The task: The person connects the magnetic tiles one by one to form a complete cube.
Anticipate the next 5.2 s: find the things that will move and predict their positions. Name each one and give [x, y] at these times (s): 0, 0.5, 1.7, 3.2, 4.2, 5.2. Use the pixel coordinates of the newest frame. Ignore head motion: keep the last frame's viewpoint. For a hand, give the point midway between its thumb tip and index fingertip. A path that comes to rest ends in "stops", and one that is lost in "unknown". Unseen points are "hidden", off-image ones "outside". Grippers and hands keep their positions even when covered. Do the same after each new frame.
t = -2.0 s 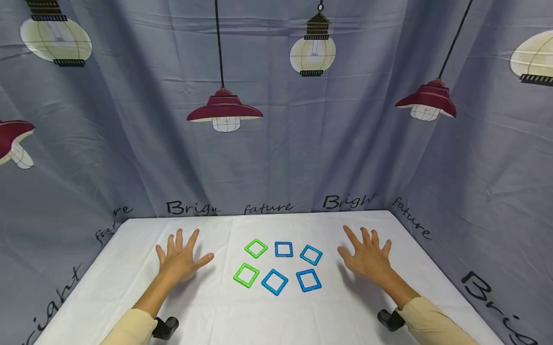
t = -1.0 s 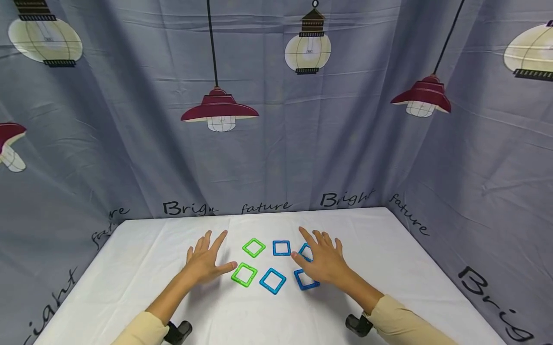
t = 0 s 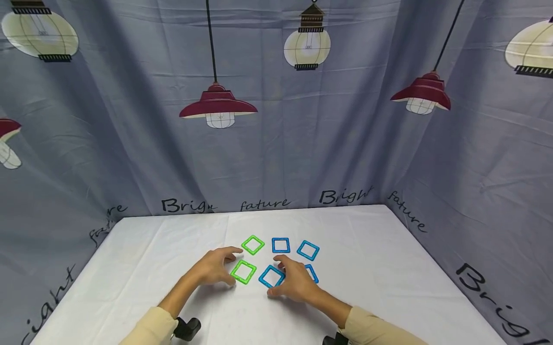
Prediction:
blue square magnetic tile: [272, 277] [271, 278] [267, 279] [260, 275] stops
left hand: [246, 269] [247, 274] [250, 278] [250, 259] stops
right hand: [276, 276] [278, 281] [274, 281] [268, 277] stops

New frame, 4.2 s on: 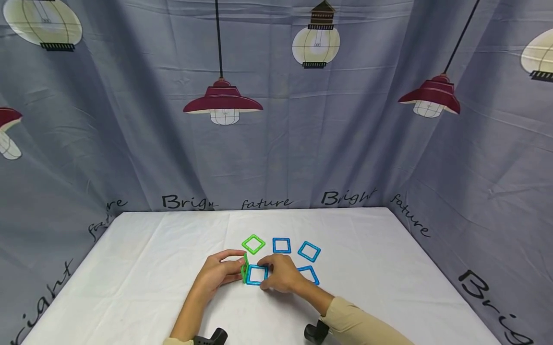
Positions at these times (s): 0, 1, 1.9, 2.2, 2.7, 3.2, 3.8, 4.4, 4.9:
green square magnetic tile: [253, 244] [253, 244] [254, 244] [254, 245] [258, 253] stops
right hand: [265, 276] [266, 276] [263, 243] [262, 246] [267, 253] [269, 255] [269, 255] [271, 253] [272, 248]

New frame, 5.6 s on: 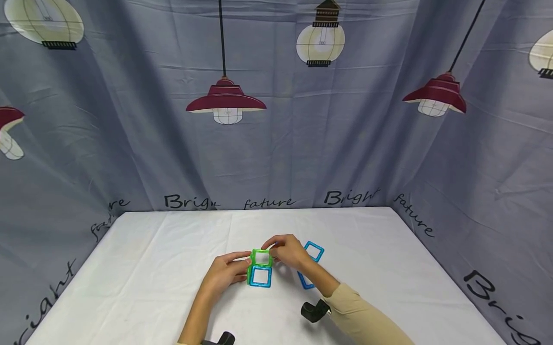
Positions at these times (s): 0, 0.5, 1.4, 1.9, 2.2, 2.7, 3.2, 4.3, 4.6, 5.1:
blue square magnetic tile: [288, 245] [288, 245] [288, 245] [288, 245] [288, 245] [284, 245] [283, 246] [282, 264] [283, 270] [282, 272]
right hand: [274, 251] [273, 254] [273, 251] [284, 235] [292, 235] [295, 244] [294, 247] [294, 265] [294, 270] [293, 274]

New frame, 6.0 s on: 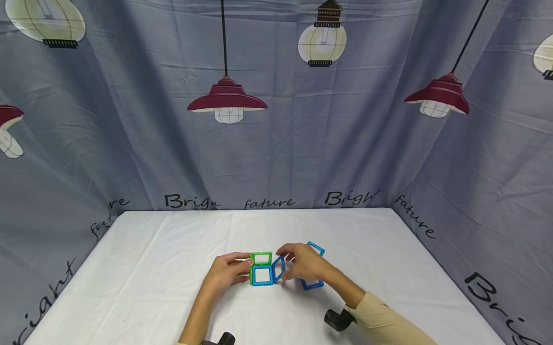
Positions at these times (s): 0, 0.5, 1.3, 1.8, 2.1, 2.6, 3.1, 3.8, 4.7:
green square magnetic tile: [251, 269] [251, 269] [251, 269] [251, 269] [252, 269] [262, 274] stops
blue square magnetic tile: [278, 268] [274, 267] [273, 267] [273, 267] [274, 265] [270, 256] [264, 254] stops
right hand: [285, 267] [279, 265] [277, 264] [278, 265] [279, 264] [283, 258] [279, 251] [280, 252] [301, 261]

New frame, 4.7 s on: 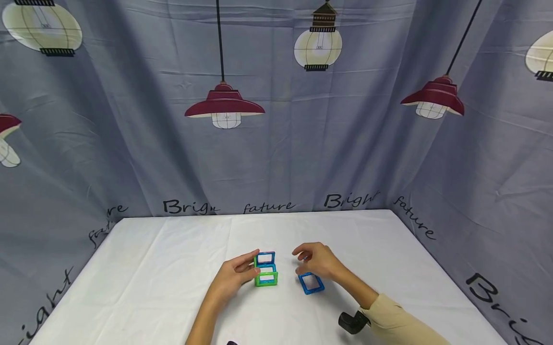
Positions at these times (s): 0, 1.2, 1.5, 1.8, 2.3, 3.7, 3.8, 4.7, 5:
blue square magnetic tile: [311, 283] [311, 282] [309, 280] [301, 277] [289, 273] [284, 268] [282, 268] [278, 266] [278, 266]
right hand: [301, 265] [322, 282] [321, 282] [311, 279] [300, 274] [293, 266] [291, 265] [283, 263] [282, 263]

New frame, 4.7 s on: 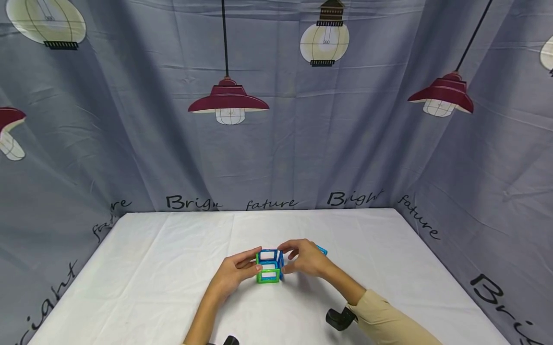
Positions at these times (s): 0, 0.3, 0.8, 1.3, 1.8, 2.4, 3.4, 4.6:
right hand: [285, 261] [285, 261] [284, 260] [284, 261] [285, 261] [285, 261] [295, 252] [325, 255]

